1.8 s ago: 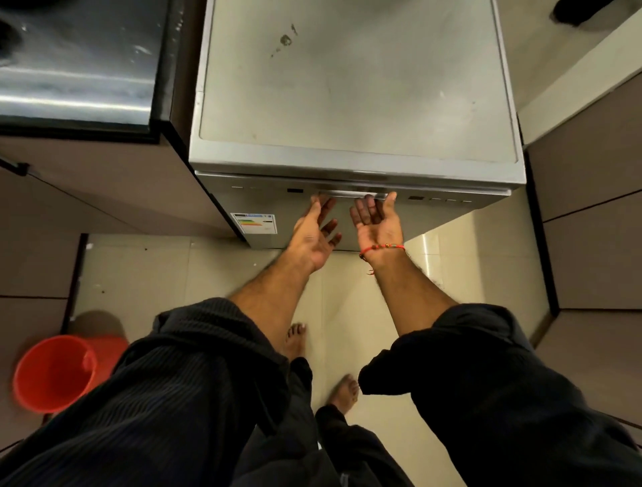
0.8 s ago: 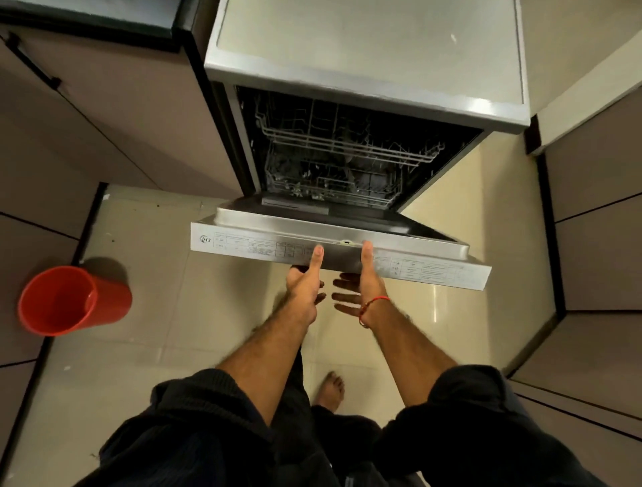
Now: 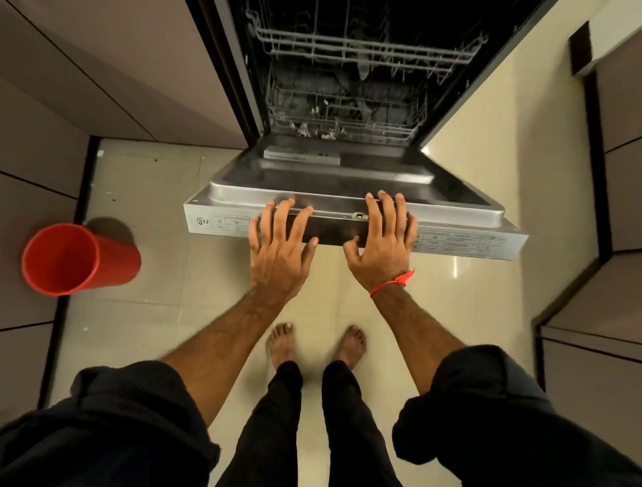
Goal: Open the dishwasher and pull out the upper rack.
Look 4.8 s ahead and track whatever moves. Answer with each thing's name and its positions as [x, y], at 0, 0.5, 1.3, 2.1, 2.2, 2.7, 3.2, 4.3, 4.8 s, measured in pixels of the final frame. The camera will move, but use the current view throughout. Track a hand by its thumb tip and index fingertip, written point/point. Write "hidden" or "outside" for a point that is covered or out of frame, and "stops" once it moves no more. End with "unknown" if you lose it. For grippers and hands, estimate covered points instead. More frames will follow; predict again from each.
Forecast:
stainless steel dishwasher door: [349, 183] [339, 222] [333, 229] [327, 237] stops
grey wire upper dishwasher rack: [361, 35] [361, 35] [361, 35] [361, 35] [361, 35] [361, 35] [362, 27] [355, 142] [367, 144]
left hand: [313, 242]/[303, 213] [296, 316]/[298, 305] [302, 320]/[302, 303] [322, 193]/[319, 185] [326, 163]/[321, 160] [320, 30]/[322, 53] [331, 58]/[335, 70] [314, 235]/[302, 232] [311, 255]/[291, 258]
right hand: [354, 239]/[374, 200] [339, 326]/[347, 295] [333, 334]/[335, 311] [351, 184]/[353, 189] [358, 159]/[357, 166] [392, 42]/[386, 69] [374, 61]/[381, 71] [361, 238]/[370, 235] [369, 259]/[381, 258]

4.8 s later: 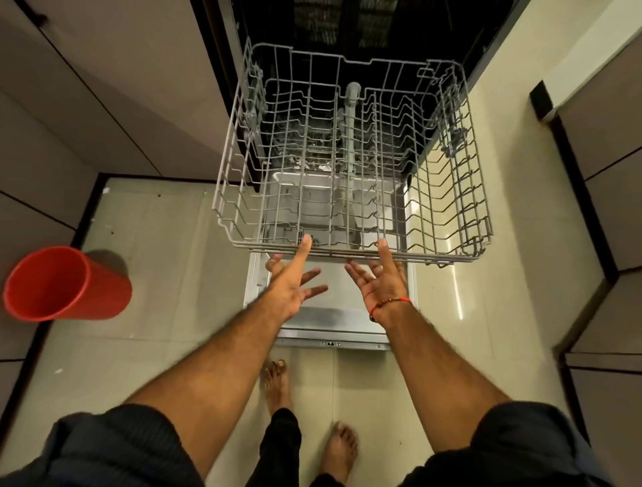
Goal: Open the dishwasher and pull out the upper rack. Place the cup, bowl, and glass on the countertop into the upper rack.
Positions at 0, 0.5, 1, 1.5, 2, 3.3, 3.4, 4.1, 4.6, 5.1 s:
steel measuring cup with wire handle: hidden hidden outside outside outside outside outside [353, 51] [423, 163] [393, 183]
left hand: [313, 241]/[291, 252] [209, 258]/[194, 235] outside outside outside outside outside [308, 16]/outside [370, 92]/[395, 88] [346, 91]/[366, 92]
right hand: [373, 244]/[386, 252] [342, 224]/[327, 239] outside outside outside outside outside [367, 84]/[360, 77] [418, 192]/[418, 182] [385, 225]/[391, 219]

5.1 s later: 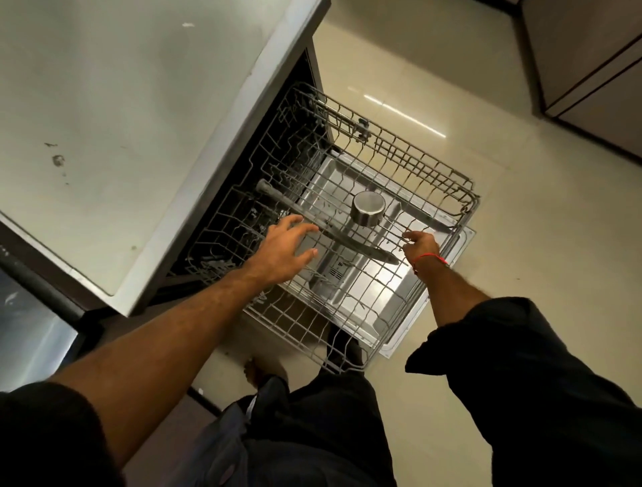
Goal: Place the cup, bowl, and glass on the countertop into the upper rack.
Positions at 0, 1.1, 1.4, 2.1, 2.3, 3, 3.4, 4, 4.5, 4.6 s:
small white bowl: outside outside outside outside outside outside outside [164, 303] [307, 187] [312, 181]
left hand: [316, 251]/[317, 226] outside outside outside outside outside outside [168, 284]/[164, 238] [302, 174]/[294, 169] [308, 170]/[299, 167]
right hand: [405, 248]/[400, 236] outside outside outside outside outside outside [165, 311]/[208, 265] [298, 206]/[325, 184] [306, 196]/[329, 180]

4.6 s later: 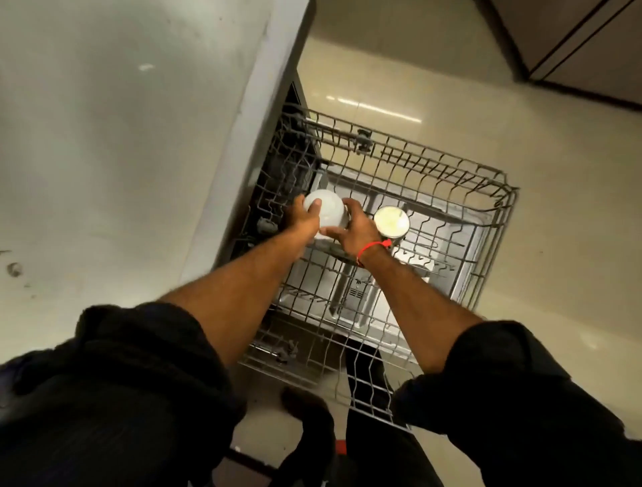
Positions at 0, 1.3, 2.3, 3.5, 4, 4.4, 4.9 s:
steel measuring cup with wire handle: outside outside outside outside [269, 319] [375, 254] [352, 166]
left hand: [317, 200]/[303, 197] outside outside outside [285, 405]/[278, 397] [379, 254]/[367, 234] [350, 155]/[342, 164]
right hand: [321, 230]/[341, 205] outside outside outside [286, 385]/[279, 355] [400, 285]/[389, 272] [393, 198]/[394, 187]

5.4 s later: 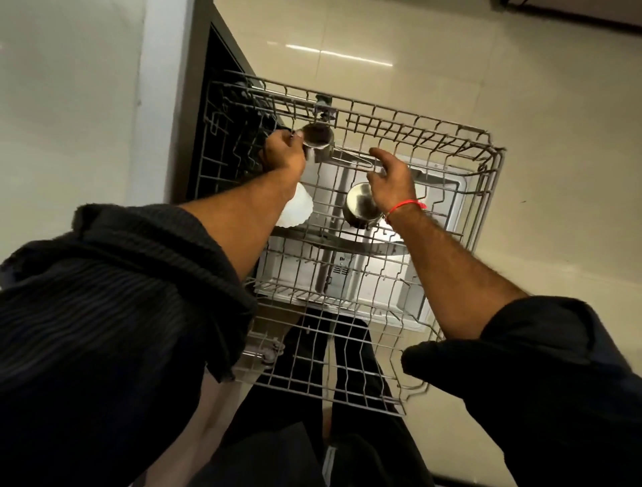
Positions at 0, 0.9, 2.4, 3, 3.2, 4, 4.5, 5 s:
small white bowl: [294, 206] [272, 149] [263, 146] stops
small clear glass: outside outside outside outside outside outside outside [338, 354]
left hand: [295, 132]/[293, 141] [289, 153]/[244, 135] outside outside outside outside outside [301, 414]/[288, 387]
right hand: [371, 176]/[371, 152] [338, 200]/[327, 182] outside outside outside outside outside [337, 371]/[335, 326]

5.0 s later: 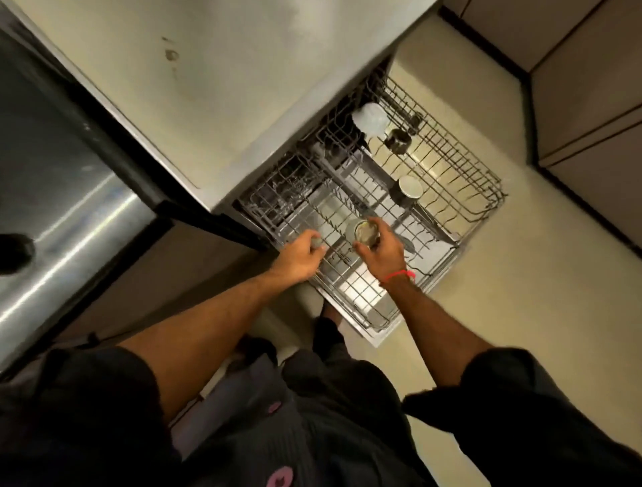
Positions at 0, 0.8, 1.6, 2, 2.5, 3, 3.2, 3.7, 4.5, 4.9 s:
cream mug with red flowers: outside outside outside outside outside outside outside [194, 284] [347, 267] [344, 271]
left hand: [327, 245]/[321, 235] [318, 246]/[318, 237] [56, 282]/[51, 262] outside outside outside outside [108, 269]/[152, 278] [312, 270]/[307, 263] [286, 276]/[284, 266]
right hand: [355, 245]/[368, 220] [365, 248]/[370, 223] [75, 260]/[44, 258] outside outside outside outside [125, 342]/[153, 276] [343, 289]/[340, 256] [341, 290]/[340, 254]

